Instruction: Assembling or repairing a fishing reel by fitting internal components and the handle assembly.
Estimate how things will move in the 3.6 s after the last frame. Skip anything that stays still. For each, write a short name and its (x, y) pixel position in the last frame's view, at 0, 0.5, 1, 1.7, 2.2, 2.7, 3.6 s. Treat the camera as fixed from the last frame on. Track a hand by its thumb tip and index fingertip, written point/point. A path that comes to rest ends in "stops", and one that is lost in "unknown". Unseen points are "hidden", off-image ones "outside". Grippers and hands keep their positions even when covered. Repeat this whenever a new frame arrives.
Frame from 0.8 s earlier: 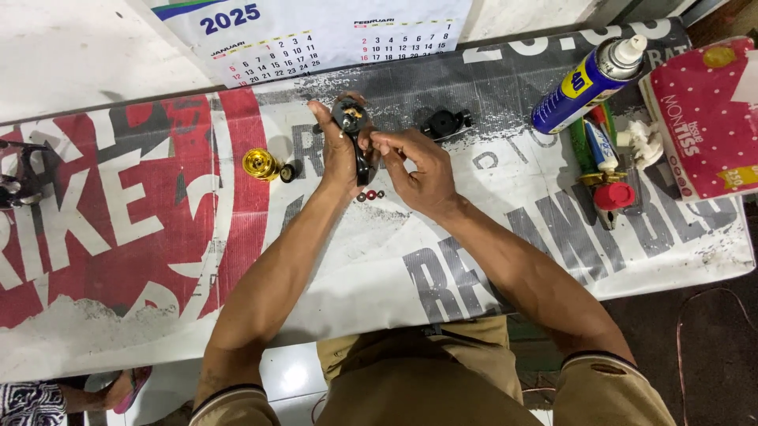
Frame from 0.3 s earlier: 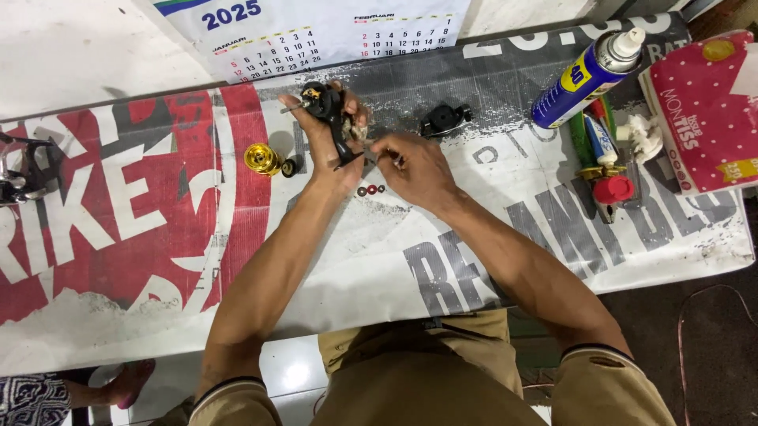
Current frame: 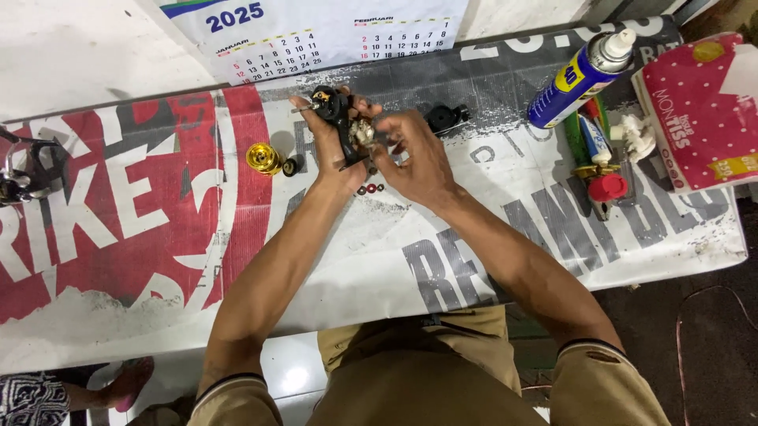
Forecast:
black fishing reel body: (335, 116) (388, 133) (401, 146) (343, 140) (341, 140) (339, 137) (319, 123)
small soiled tissue wad: (362, 133) (428, 154) (665, 128) hidden hidden hidden hidden
left hand: (294, 102)/(347, 91) (340, 106)/(405, 108) (356, 133)/(414, 127) (302, 129)/(353, 118) (296, 128)/(352, 121) (296, 126)/(352, 120) (297, 115)/(326, 127)
right hand: (379, 145)/(381, 127) (411, 156)/(408, 134) (652, 104)/(659, 97) (627, 98)/(627, 90) (634, 81)/(627, 72) unknown

